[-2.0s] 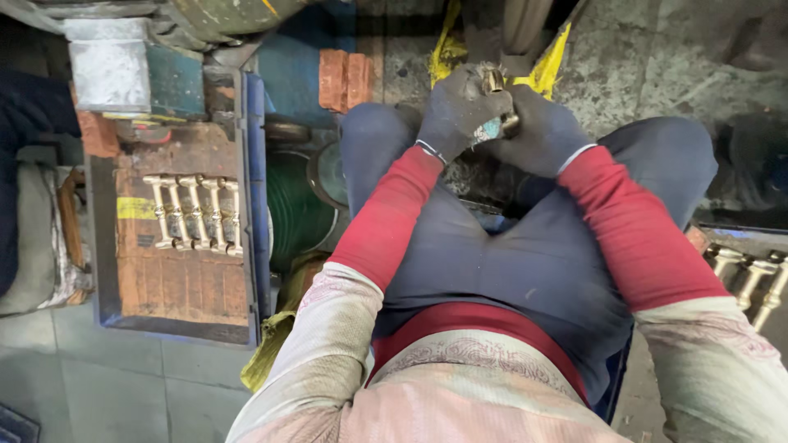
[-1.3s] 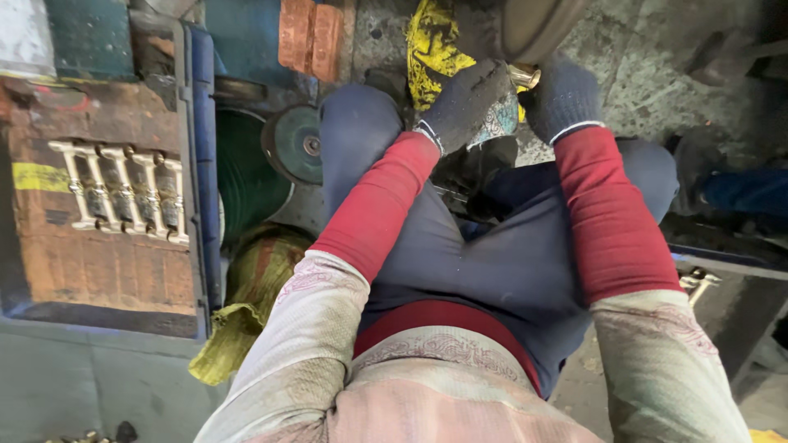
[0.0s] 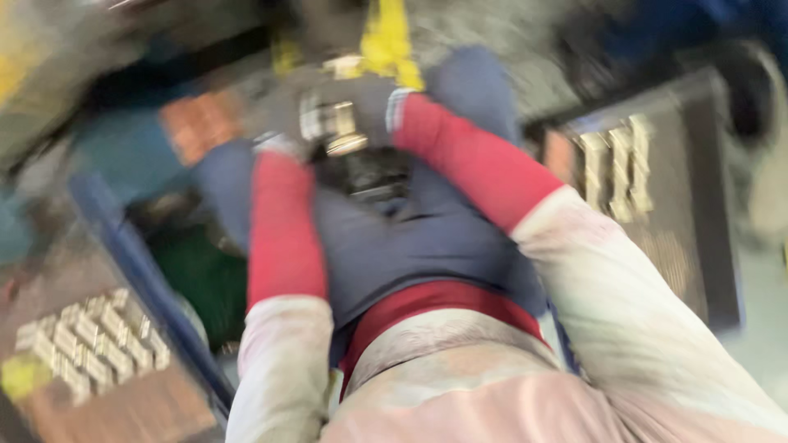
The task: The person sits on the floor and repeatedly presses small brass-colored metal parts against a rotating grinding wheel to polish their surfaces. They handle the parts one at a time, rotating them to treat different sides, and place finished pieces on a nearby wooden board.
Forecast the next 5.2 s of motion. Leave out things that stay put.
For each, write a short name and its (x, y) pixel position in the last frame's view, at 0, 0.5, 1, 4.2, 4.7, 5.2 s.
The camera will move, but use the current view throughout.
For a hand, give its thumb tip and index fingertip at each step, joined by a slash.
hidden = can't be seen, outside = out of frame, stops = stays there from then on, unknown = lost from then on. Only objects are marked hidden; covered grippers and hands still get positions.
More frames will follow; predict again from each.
brass T-ended handle: (343, 108) (675, 64) (642, 121) hidden (633, 149) (633, 149)
brass T-ended handle: (143, 330) hidden hidden (21, 426) (340, 172) (355, 118)
worn teal cloth pad: (313, 118) (302, 103) (306, 115) (120, 381) (319, 219) (339, 167)
left hand: (313, 95)/(323, 80) (287, 68)/(301, 70) (299, 89)/(303, 79) (84, 361)/(66, 363) (281, 163)/(294, 157) (318, 119)/(339, 125)
right hand: (324, 136)/(300, 125) (635, 79)/(659, 73) (652, 93)/(679, 85) (336, 218)/(319, 190) (348, 197)/(327, 152) (375, 122)/(369, 101)

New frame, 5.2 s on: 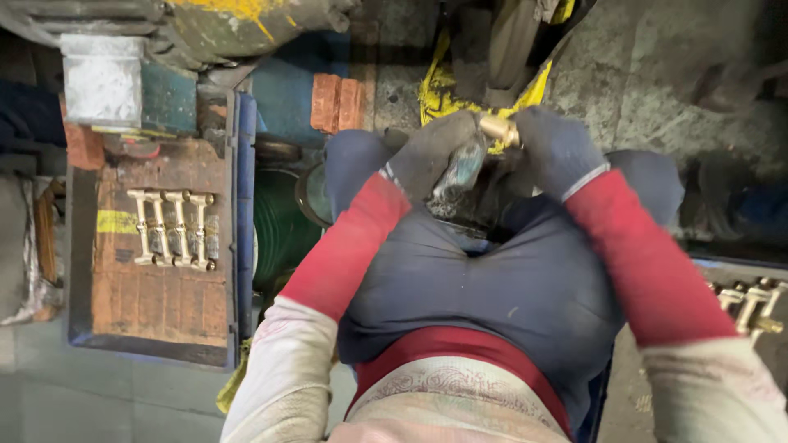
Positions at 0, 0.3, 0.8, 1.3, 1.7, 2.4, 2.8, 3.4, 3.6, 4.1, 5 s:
brass T-ended handle: (502, 135) (501, 96) (497, 99) (492, 101) (492, 109) (480, 140) (465, 137) (467, 128) (481, 130) (497, 138) (492, 105)
worn teal cloth pad: (462, 169) (476, 128) (478, 133) (475, 134) (475, 135) (471, 132) (457, 128) (453, 135) (452, 138) (464, 142) (474, 139)
left hand: (469, 122)/(483, 135) (473, 95)/(485, 99) (474, 94)/(485, 99) (471, 95)/(481, 103) (471, 96)/(479, 105) (472, 96)/(478, 105) (459, 93)/(467, 94) (452, 101)/(462, 103) (463, 98)/(474, 107) (480, 113)/(485, 99) (470, 100)/(480, 107)
right hand: (509, 150)/(515, 130) (529, 90)/(518, 76) (512, 107)/(515, 90) (503, 118)/(496, 96) (498, 135)/(478, 98) (457, 153)/(456, 121) (445, 144)/(438, 136) (451, 127)/(453, 122) (464, 126)/(467, 127) (485, 162)/(492, 148) (500, 120)/(510, 93)

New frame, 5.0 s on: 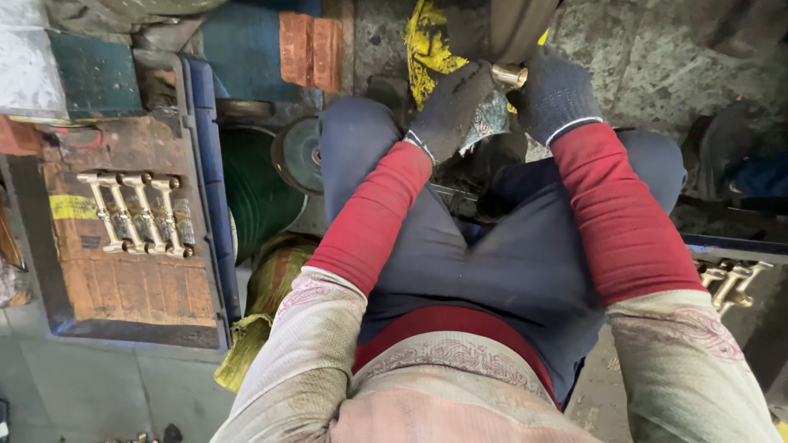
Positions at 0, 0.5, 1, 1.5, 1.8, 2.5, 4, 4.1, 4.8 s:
brass T-ended handle: (510, 81) (504, 90) (486, 127) (478, 125) (474, 116) (502, 116) (490, 120) (486, 122) (501, 117)
worn teal cloth pad: (488, 119) (484, 119) (477, 117) (465, 109) (462, 98) (468, 124) (478, 106) (472, 107) (470, 93)
left hand: (487, 75)/(497, 82) (484, 76)/(485, 92) (481, 77)/(486, 84) (472, 80)/(483, 81) (477, 87)/(490, 77) (480, 82)/(486, 92) (481, 75)/(488, 65) (480, 84)/(488, 61) (476, 57)/(484, 81)
right hand: (516, 98)/(531, 67) (490, 130)/(500, 95) (458, 146)/(466, 111) (464, 117)/(460, 111) (474, 98)/(462, 102) (491, 134)/(483, 108) (469, 129)/(469, 110) (467, 125)/(461, 123) (497, 97)/(481, 102)

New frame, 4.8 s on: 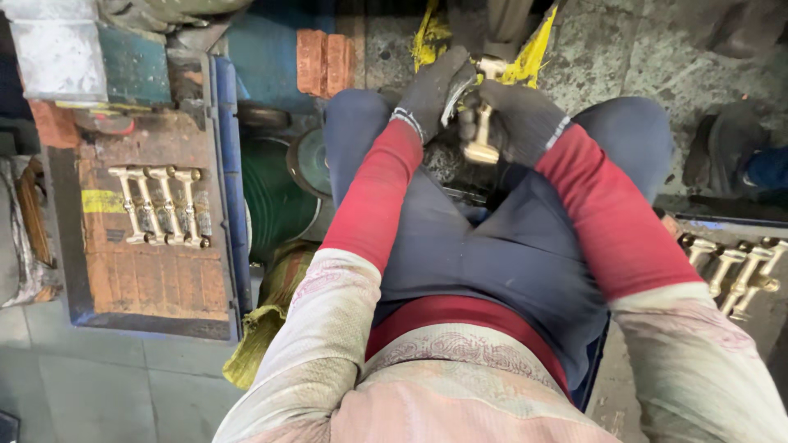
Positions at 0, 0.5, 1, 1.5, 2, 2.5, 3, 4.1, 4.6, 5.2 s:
brass T-ended handle: (486, 111) (506, 119) (501, 79) (508, 77) (506, 91) (489, 118) (471, 114) (494, 120) (486, 95) (496, 76)
worn teal cloth pad: (458, 91) (464, 121) (481, 114) (487, 108) (488, 108) (480, 108) (462, 100) (458, 101) (456, 107) (477, 110)
left hand: (462, 57)/(471, 80) (477, 81)/(487, 73) (473, 70)/(489, 70) (480, 72)/(493, 75) (482, 70)/(488, 78) (476, 72)/(484, 67) (476, 90)/(478, 79) (469, 54)/(483, 73) (477, 75)/(479, 55) (482, 74)/(494, 77)
right hand: (481, 89)/(467, 96) (510, 104)/(486, 101) (516, 78)/(520, 68) (521, 71)/(529, 68) (499, 124)/(510, 106) (499, 87)/(471, 89) (450, 117)/(446, 111) (483, 141)/(481, 133) (474, 122)/(482, 104) (507, 84)/(516, 63)

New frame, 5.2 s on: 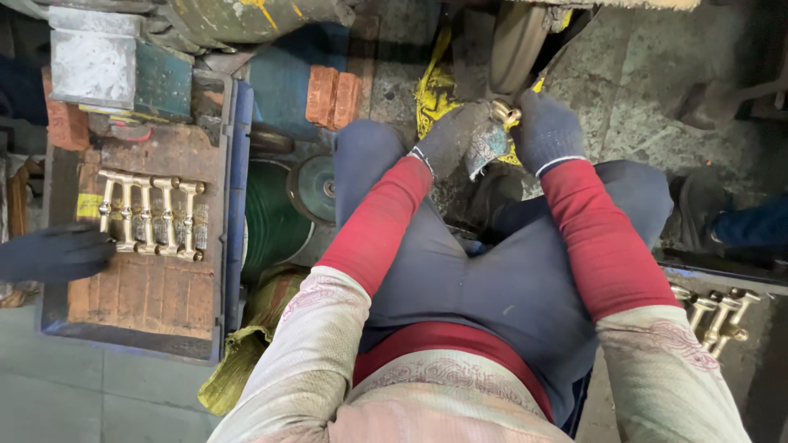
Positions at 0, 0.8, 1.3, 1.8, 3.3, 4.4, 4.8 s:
brass T-ended handle: (506, 118) (505, 116) (490, 149) (489, 134) (550, 257) (563, 252) (534, 197)
worn teal cloth pad: (486, 148) (487, 153) (480, 146) (470, 125) (474, 143) stops
left hand: (493, 115)/(503, 119) (490, 118)/(495, 122) (484, 112)/(490, 118) (481, 96)/(489, 111) (476, 132)/(488, 115) (475, 140)/(490, 119) (474, 130)/(490, 113)
right hand: (516, 127)/(525, 108) (514, 131)/(520, 109) (476, 168)/(475, 141) (485, 117)/(478, 119) (492, 224)/(504, 209) (492, 232)/(519, 216) (557, 167)/(529, 184)

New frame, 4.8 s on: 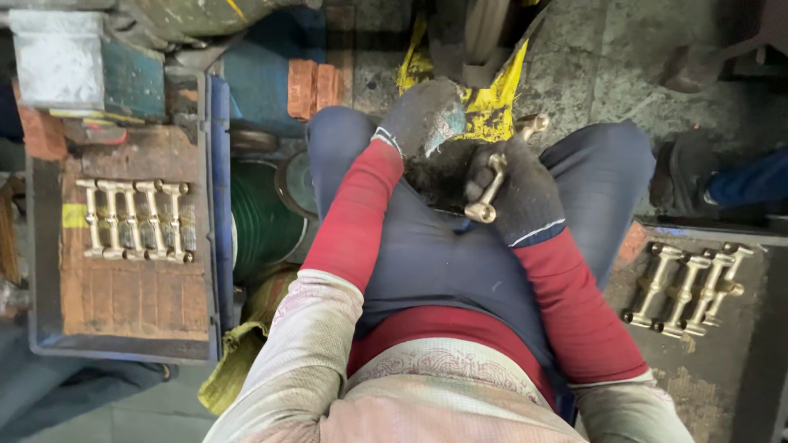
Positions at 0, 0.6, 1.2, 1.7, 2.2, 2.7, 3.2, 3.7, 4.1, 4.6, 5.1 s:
brass T-ended handle: (502, 166) (510, 134) (478, 129) (465, 124) (457, 112) (454, 116) (486, 123) (484, 137) (492, 119) (485, 102) (487, 105)
reddish polishing compound bar: (632, 242) (632, 242) (632, 242) (655, 234) (469, 120) (488, 122) (639, 243) (630, 249) hidden hidden hidden
worn teal cloth pad: (446, 126) (444, 134) (462, 152) (457, 150) (446, 151) (444, 156) (463, 163) (461, 173) (453, 148) (467, 137) (466, 138)
left hand: (445, 111)/(459, 92) (455, 100)/(467, 101) (483, 124)/(473, 124) (476, 125)/(463, 117) (457, 112)/(454, 111) (460, 127)/(456, 116) (488, 141)/(492, 120) (484, 150)/(497, 119) (460, 107)/(475, 112) (461, 103)/(473, 98) (466, 103)/(469, 111)
right hand: (520, 132)/(496, 154) (488, 148)/(502, 106) (512, 162)/(549, 131) (626, 226)/(683, 218) (454, 119)/(457, 124) (481, 114)/(486, 117) (645, 232)/(684, 224) (481, 175)/(494, 121) (495, 140)/(491, 110) (510, 98)/(502, 80) (488, 119)/(481, 101)

